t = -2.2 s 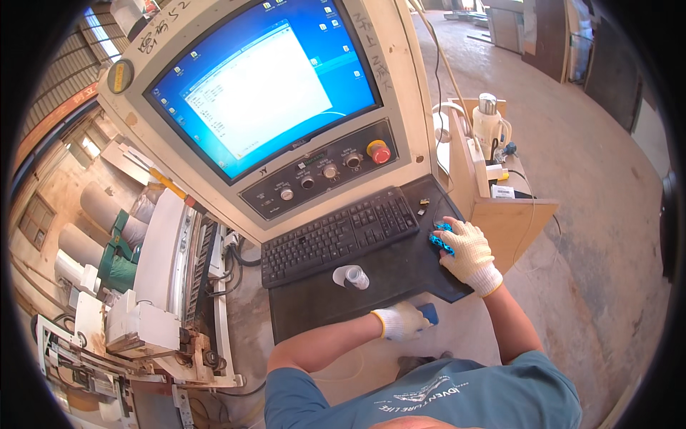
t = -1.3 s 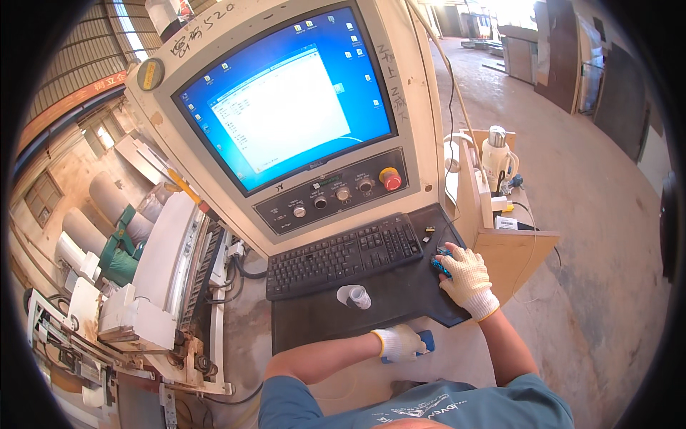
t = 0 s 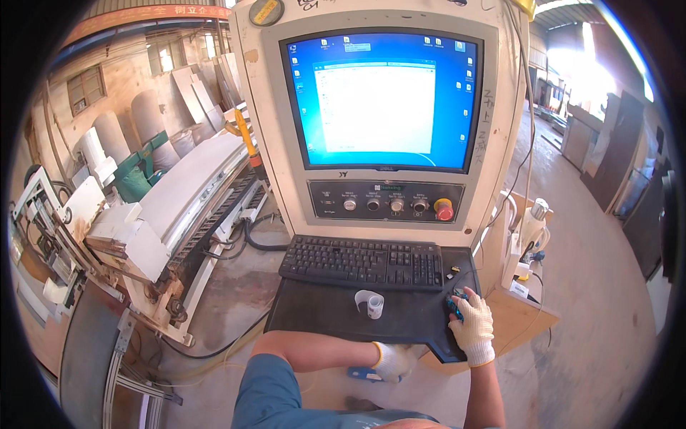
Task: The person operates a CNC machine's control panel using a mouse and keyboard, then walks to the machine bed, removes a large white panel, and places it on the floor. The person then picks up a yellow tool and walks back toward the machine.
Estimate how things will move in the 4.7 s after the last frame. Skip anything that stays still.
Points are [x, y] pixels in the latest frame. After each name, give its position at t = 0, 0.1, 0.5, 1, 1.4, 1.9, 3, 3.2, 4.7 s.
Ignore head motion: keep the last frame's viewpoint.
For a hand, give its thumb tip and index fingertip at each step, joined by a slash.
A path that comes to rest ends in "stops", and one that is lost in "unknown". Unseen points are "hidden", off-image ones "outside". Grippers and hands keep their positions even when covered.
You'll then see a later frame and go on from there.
small yellow and black USB drive: [453, 271] [453, 271] [453, 271] [453, 271] [453, 271] [453, 271] [453, 271] hidden [341, 210]
left hand: [395, 378]/[398, 376] [394, 379]/[397, 377] [396, 381]/[399, 379] [391, 379]/[391, 376] [388, 381]/[392, 377] [392, 379]/[391, 375] [392, 380]/[392, 374] [397, 377]/[398, 372] [404, 383]/[413, 379]
right hand: [452, 319]/[454, 300] [452, 319]/[454, 300] [451, 320]/[453, 300] [449, 320]/[451, 301] [453, 320]/[456, 300] [455, 319]/[458, 298] [465, 287]/[464, 271] [467, 276]/[459, 262] [344, 211]/[341, 217]

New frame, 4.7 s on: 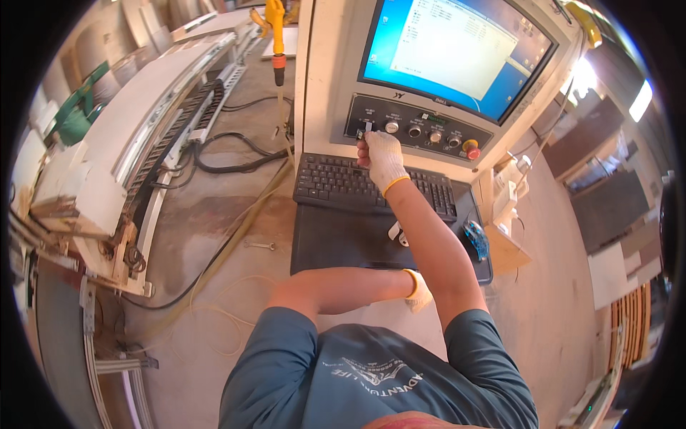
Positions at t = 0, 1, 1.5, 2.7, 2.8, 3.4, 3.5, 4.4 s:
left hand: [417, 309]/[420, 304] [420, 319]/[420, 312] [403, 314]/[400, 309] stops
right hand: [365, 132]/[359, 137] [431, 183]/[422, 180] [463, 243]/[473, 221] [458, 246]/[461, 227] stops

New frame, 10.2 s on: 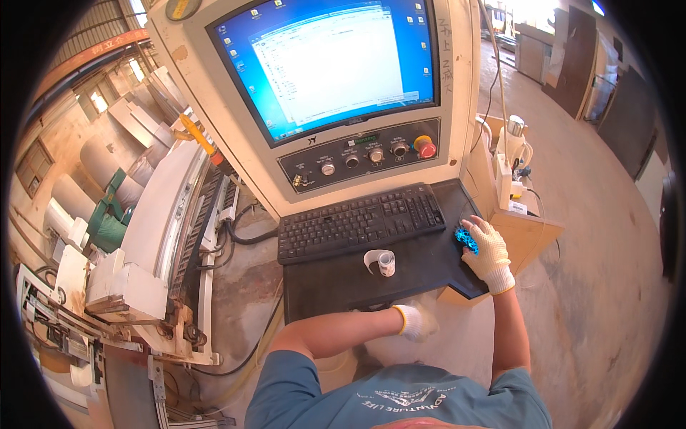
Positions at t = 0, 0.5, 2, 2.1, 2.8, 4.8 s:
computer mouse with blue lights: [467, 238] [467, 237] [466, 234] [466, 234] [474, 232] [493, 226]
left hand: [422, 340]/[424, 332] [422, 339]/[424, 332] [421, 339]/[421, 335] [420, 340]/[419, 336] [292, 180]/[304, 188] [271, 181]/[269, 176]
right hand: [466, 251]/[464, 228] [467, 253]/[462, 232] [464, 248]/[465, 220] [464, 248]/[467, 216] [474, 243]/[473, 216] [495, 240]/[490, 213]

